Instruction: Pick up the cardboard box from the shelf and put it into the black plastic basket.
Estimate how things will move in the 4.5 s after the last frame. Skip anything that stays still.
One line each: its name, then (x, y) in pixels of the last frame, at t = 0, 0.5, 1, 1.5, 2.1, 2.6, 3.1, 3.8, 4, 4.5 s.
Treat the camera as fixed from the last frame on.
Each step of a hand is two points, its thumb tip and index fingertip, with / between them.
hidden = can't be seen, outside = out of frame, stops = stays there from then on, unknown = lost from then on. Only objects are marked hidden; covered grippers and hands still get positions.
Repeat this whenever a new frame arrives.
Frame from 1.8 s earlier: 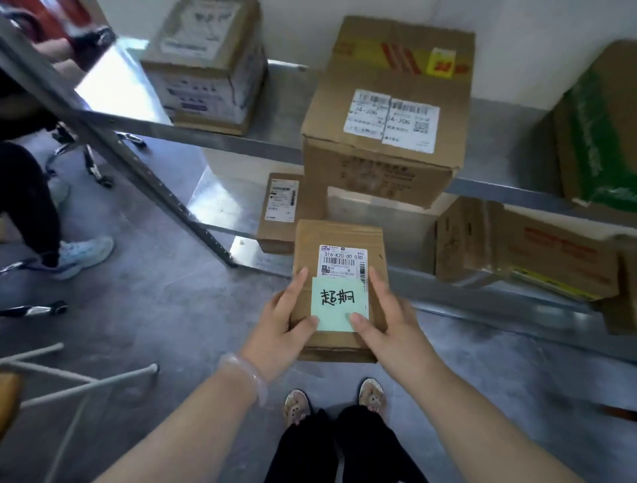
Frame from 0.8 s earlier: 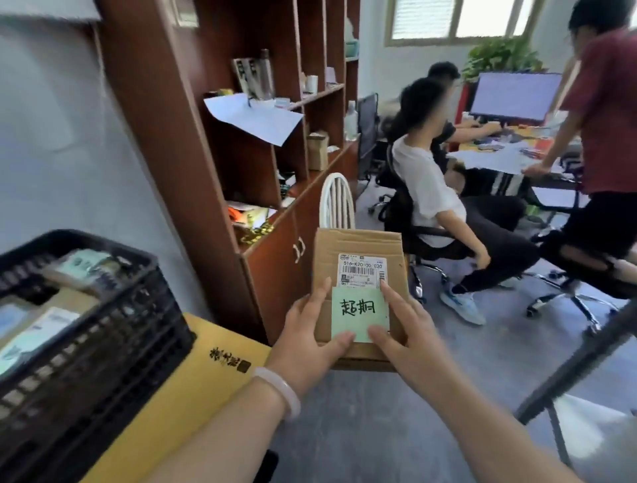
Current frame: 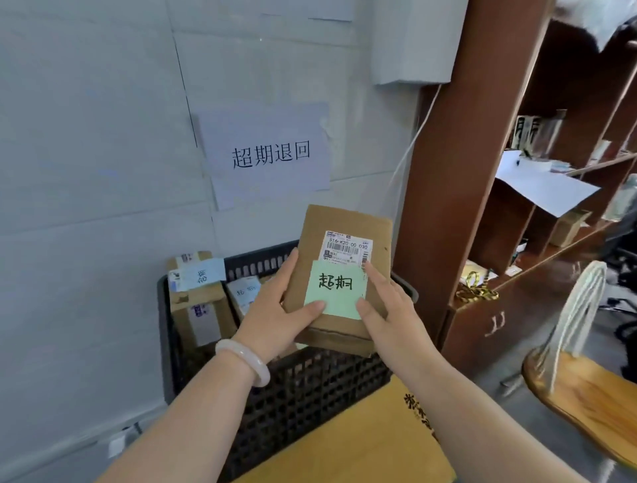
brown cardboard box with green note: (338, 277) (317, 250) (314, 275) (314, 276) (315, 287) (309, 290) hidden hidden hidden hidden
left hand: (323, 300)/(294, 247) (292, 265)/(281, 236) (283, 278)/(280, 261) (301, 285)/(261, 262) (312, 301)/(279, 269) (446, 361)/(448, 304) outside unknown
right hand: (359, 295)/(365, 257) (331, 277)/(342, 243) (346, 266)/(342, 252) (345, 255)/(344, 236) (347, 270)/(350, 249) (449, 388)/(477, 336) outside unknown

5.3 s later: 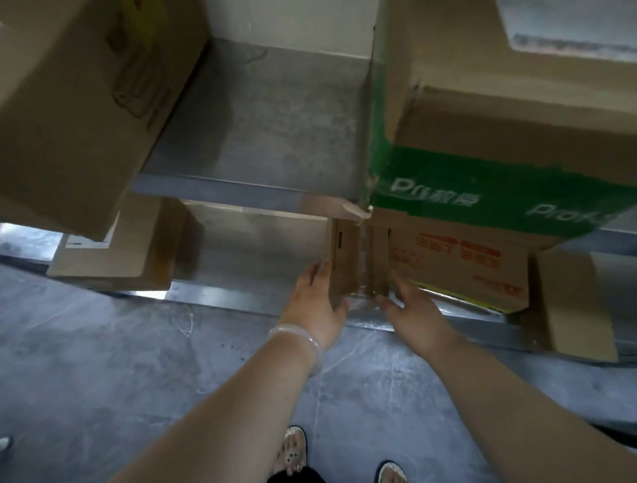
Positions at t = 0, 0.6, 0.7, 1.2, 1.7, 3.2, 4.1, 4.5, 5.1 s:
small POP MART box with flower drawing: (358, 261) (318, 253) (314, 254) (333, 268) (318, 263) (307, 255) stops
flat JD box with red print and yellow tape: (458, 264) (458, 264) (458, 264) (458, 264) (458, 264) (454, 264) (444, 294) (447, 297) (453, 314)
left hand: (349, 295)/(327, 255) (336, 286)/(293, 252) (321, 286)/(285, 255) (300, 299)/(293, 272) (319, 296)/(288, 273) (416, 287)/(399, 248) (404, 299)/(382, 265) (405, 268)/(379, 271) (407, 286)/(379, 280)
right hand: (374, 293)/(385, 266) (335, 299)/(331, 271) (331, 297)/(329, 269) (349, 296)/(360, 278) (324, 297)/(336, 268) (507, 322)/(525, 292) (521, 294)/(531, 290) (544, 298)/(542, 306) (555, 315)/(551, 326)

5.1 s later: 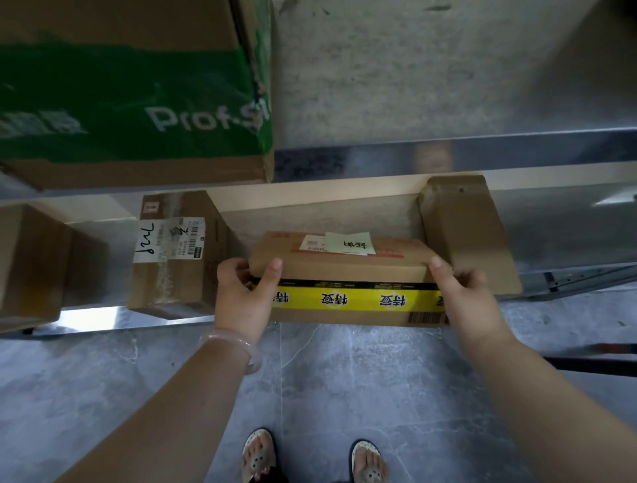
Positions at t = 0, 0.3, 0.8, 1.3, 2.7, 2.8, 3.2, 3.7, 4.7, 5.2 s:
flat JD box with red print and yellow tape: (348, 279) (360, 295) outside hidden hidden hidden hidden hidden hidden hidden
left hand: (276, 260)/(251, 259) (271, 283)/(243, 253) outside unknown
right hand: (433, 257)/(441, 269) (464, 296)/(468, 270) (439, 440)/(459, 285) unknown

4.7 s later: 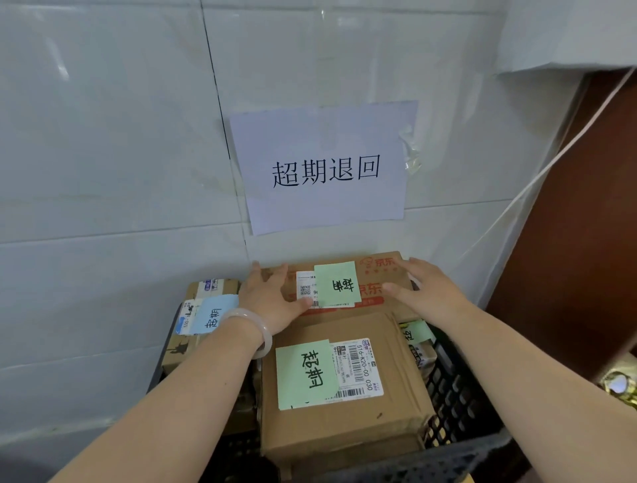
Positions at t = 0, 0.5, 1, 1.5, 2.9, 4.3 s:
flat JD box with red print and yellow tape: (338, 284) (342, 310) (342, 310) hidden hidden hidden
left hand: (311, 296)/(284, 258) (493, 365)/(495, 291) outside unknown
right hand: (381, 283)/(393, 251) (521, 397)/(538, 312) outside unknown

